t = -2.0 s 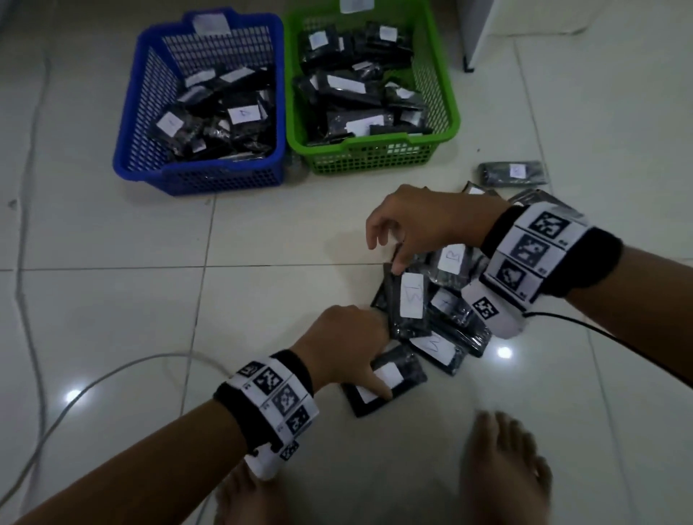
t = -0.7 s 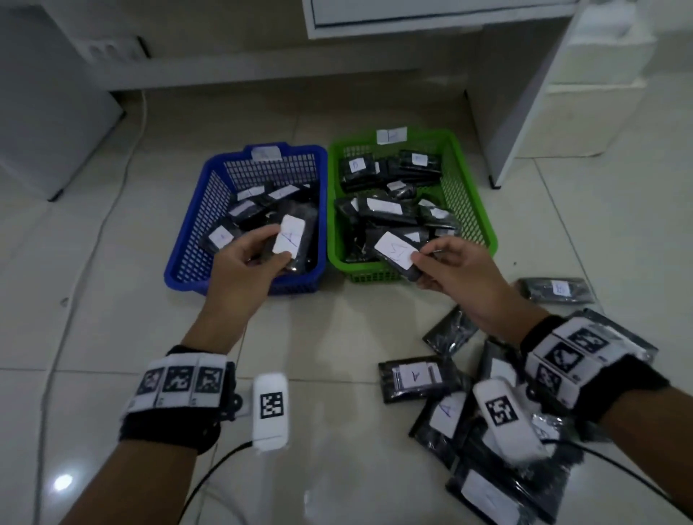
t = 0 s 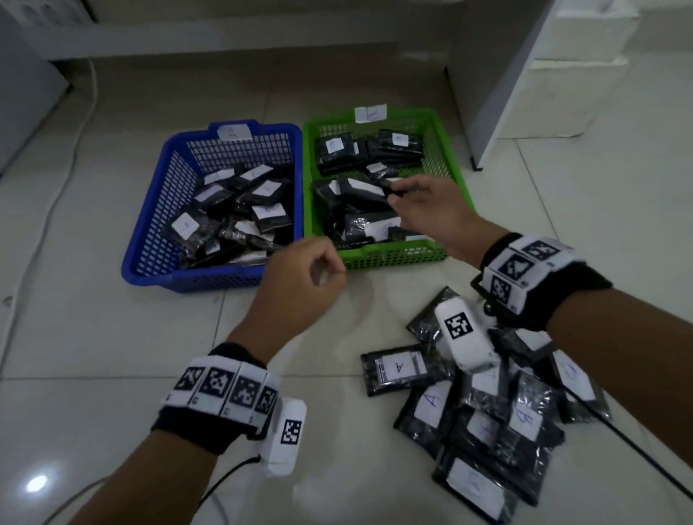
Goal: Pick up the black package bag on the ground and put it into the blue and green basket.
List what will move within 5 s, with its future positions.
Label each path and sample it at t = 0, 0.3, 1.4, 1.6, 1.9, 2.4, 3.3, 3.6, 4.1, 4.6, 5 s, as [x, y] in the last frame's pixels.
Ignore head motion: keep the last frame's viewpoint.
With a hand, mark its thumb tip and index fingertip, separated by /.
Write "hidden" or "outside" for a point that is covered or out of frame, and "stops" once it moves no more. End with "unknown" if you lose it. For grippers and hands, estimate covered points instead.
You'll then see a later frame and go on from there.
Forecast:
black package bag labeled A: [401, 367] [410, 366] [214, 203] [182, 172] [191, 187] hidden hidden hidden hidden hidden hidden
black package bag labeled A: [429, 408] [429, 408] [327, 333] [273, 223] [251, 182] stops
black package bag with large B label: [429, 315] [429, 315] [429, 315] [429, 315] [429, 315] [429, 315] [446, 316] [427, 315] [358, 206] [371, 216] [370, 212]
black package bag labeled B: [486, 384] [486, 384] [486, 384] [486, 384] [486, 384] [486, 384] [486, 384] [484, 378] [447, 254] [419, 213] [420, 229]
left hand: [338, 274]/[338, 274] [410, 383]/[405, 343] [200, 212]/[200, 200] [189, 186]/[184, 171] [183, 192]/[187, 176] [299, 230]/[307, 240] [433, 321]/[434, 302] [409, 317]/[424, 318] [344, 219]/[345, 217] [373, 236]/[379, 219] [498, 315]/[507, 305]
right hand: [391, 196]/[390, 191] [432, 267]/[428, 261] [313, 325]/[321, 306] [263, 209]/[273, 206] [245, 174]/[251, 171] [318, 210]/[311, 206] [502, 351]/[488, 334] [497, 391]/[460, 363] [453, 249]/[455, 241] [446, 216]/[436, 193] [546, 306]/[550, 286]

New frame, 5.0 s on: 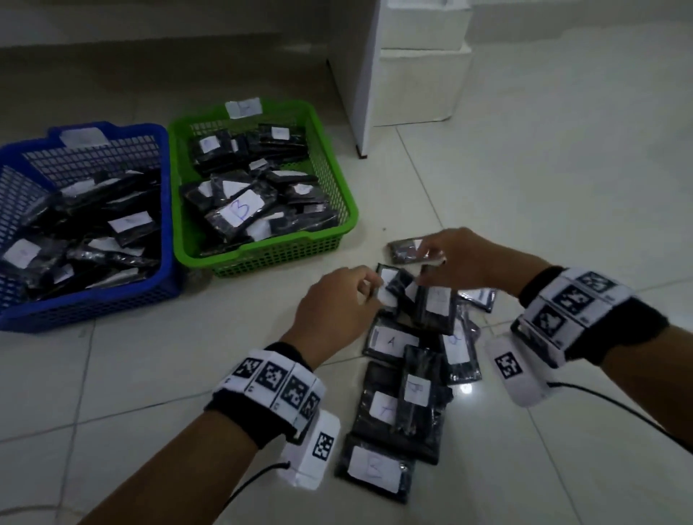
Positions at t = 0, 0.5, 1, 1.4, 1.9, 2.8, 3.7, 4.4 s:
black package bag labeled B: [436, 305] [436, 301] [395, 234] [279, 171] [267, 163] [242, 189] stops
black package bag labeled B: hidden [406, 296] [364, 306] [218, 232] [209, 176] [204, 191] stops
black package bag labeled A: [392, 340] [392, 340] [392, 340] [392, 340] [392, 340] [396, 348] [87, 219] hidden
black package bag labeled B: [457, 347] [457, 347] [457, 347] [457, 347] [457, 347] [461, 352] [255, 153] [286, 162]
left hand: [376, 295]/[383, 284] [409, 298]/[414, 278] [350, 299]/[350, 296] [183, 225]/[185, 223] [213, 175]/[202, 162] [390, 352]/[387, 323] [78, 226]/[72, 208] [159, 188]/[155, 166]
right hand: [418, 279]/[422, 260] [442, 277]/[451, 284] [423, 215]/[426, 219] [303, 168]/[302, 173] [285, 166]/[292, 172] [447, 338]/[444, 310] [258, 159]/[273, 154] [278, 193]/[272, 181]

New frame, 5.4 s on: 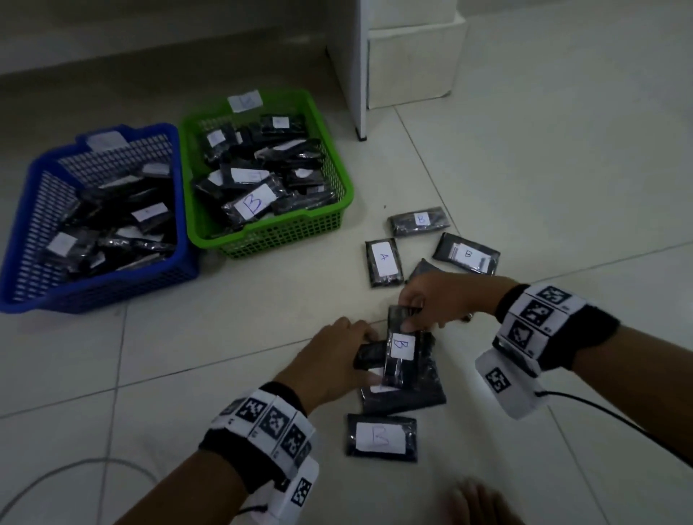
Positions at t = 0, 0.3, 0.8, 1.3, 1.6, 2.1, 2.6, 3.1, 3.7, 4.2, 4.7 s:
wide black package bag labeled A: [396, 381] [341, 338] [129, 206] [125, 177] [122, 172] stops
narrow shiny black package bag labeled B: [402, 346] [350, 268] [275, 172] [269, 151] [290, 147] stops
black package bag with large B label: [381, 437] [381, 437] [381, 437] [381, 437] [381, 437] [381, 437] [389, 451] [348, 345] [222, 158] [258, 157] [252, 168]
small black package bag labeled A: [383, 261] [383, 261] [383, 261] [383, 261] [383, 261] [383, 261] [383, 261] [382, 261] [357, 249] [331, 195] [259, 186]
left hand: [380, 381]/[376, 342] [319, 342]/[317, 333] [85, 218]/[77, 204] [120, 199]/[95, 158] [240, 243]/[245, 239] [380, 416]/[366, 400] [395, 454]/[393, 401] [351, 346]/[338, 330] [202, 148]/[205, 130] [248, 158]/[248, 144] [220, 158]/[226, 155]
right hand: [404, 332]/[409, 322] [363, 259]/[366, 250] [272, 177]/[290, 162] [246, 155]/[252, 142] [279, 191]/[278, 178] [378, 273]/[370, 267] [414, 240]/[405, 235] [372, 264]/[397, 263] [355, 254]/[358, 238] [330, 195]/[335, 189] [259, 187]/[266, 170]

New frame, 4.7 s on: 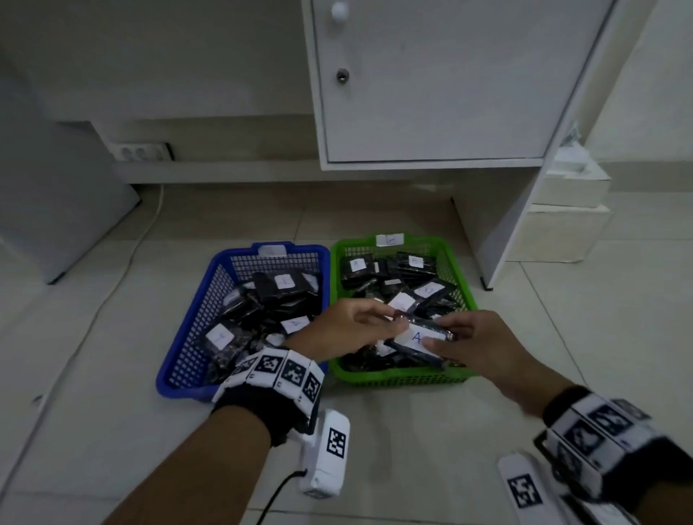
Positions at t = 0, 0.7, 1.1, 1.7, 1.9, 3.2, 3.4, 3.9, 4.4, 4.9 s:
small gray-black package bag labeled B: [569, 407] [569, 407] [569, 407] [578, 404] [556, 405] [388, 281] stops
black package bag with barcode B label: [637, 475] [637, 475] [630, 472] [620, 467] [623, 469] [428, 316] stops
long black package bag labeled B: [603, 511] [603, 511] [603, 511] [603, 511] [603, 511] [601, 514] [596, 523] [483, 340] [466, 335] [461, 326]
left hand: [407, 320]/[403, 311] [256, 328]/[214, 316] [490, 416]/[506, 422] [559, 413]/[574, 379] [548, 421]/[544, 393] [443, 414]/[453, 418] [449, 432]/[465, 440] [400, 401]/[410, 408] [377, 390]/[390, 377] [337, 341]/[337, 341]
right hand: [423, 345]/[429, 327] [391, 395]/[382, 391] [578, 456]/[566, 447] [633, 477]/[644, 459] [636, 480]/[654, 471] [580, 509]/[600, 481] [578, 522]/[594, 502] [485, 337]/[505, 337] [462, 368]/[462, 363] [426, 361]/[421, 360]

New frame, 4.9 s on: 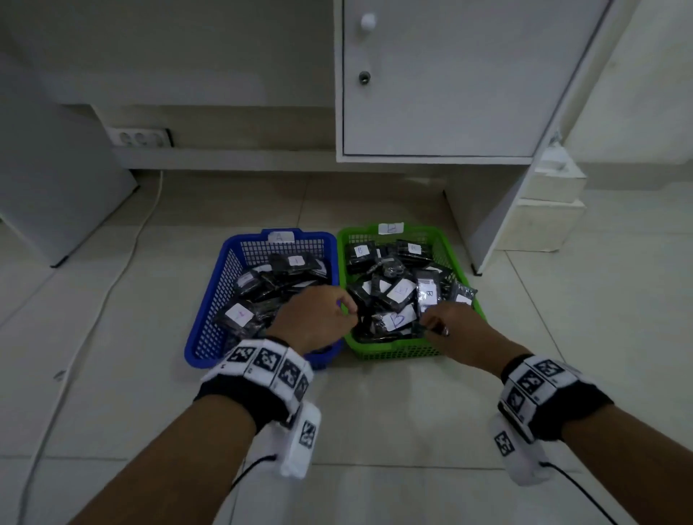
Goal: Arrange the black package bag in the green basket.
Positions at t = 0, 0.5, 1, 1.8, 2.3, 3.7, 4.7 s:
small gray-black package bag labeled B: [391, 265] [391, 265] [391, 265] [390, 261] [375, 237] [378, 251] hidden
shiny black package bag with small B label: [414, 250] [414, 250] [414, 250] [414, 250] [414, 250] [412, 249] [399, 242]
left hand: [357, 313]/[357, 313] [361, 252]/[360, 256] [349, 222]/[353, 225] [404, 257]/[394, 258] [369, 241]/[369, 225] [370, 253]/[369, 239] [395, 240]/[392, 239]
right hand: [431, 332]/[426, 331] [450, 268]/[447, 263] [434, 252]/[428, 260] [402, 277]/[403, 276] [409, 258]/[404, 257] [412, 258]/[408, 248] [405, 238]/[420, 229]

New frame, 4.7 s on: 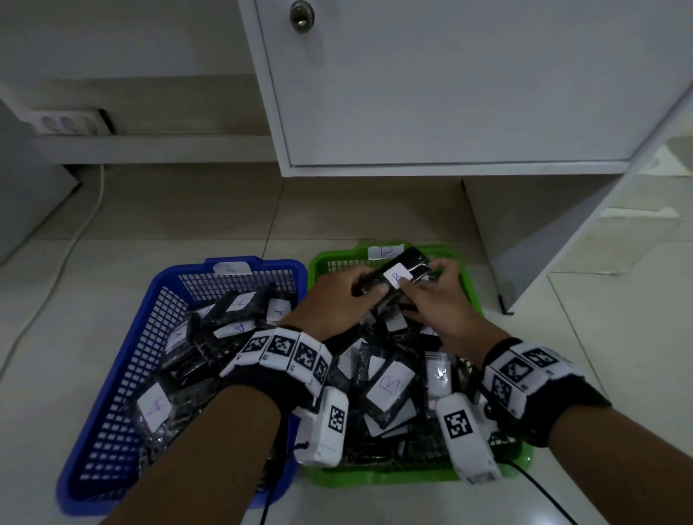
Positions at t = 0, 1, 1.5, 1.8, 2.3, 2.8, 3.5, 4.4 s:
shiny black package bag with small B label: [396, 274] [348, 268] [351, 295] [354, 295] [352, 294] [350, 287] hidden [341, 323]
black package bag labeled B: hidden [447, 371] [447, 371] [447, 371] [443, 383] [439, 292] [424, 301] [425, 299]
left hand: [386, 287]/[382, 279] [327, 271]/[327, 257] [333, 301]/[329, 283] [333, 305]/[331, 282] [330, 306]/[338, 281] [364, 298]/[350, 267] [379, 303]/[367, 299] [346, 302]/[347, 287]
right hand: [402, 280]/[425, 265] [378, 314]/[380, 299] [409, 368]/[403, 357] [412, 324]/[406, 306] [435, 363]/[433, 358] [453, 277]/[454, 276] [428, 294]/[424, 279] [386, 357]/[384, 335]

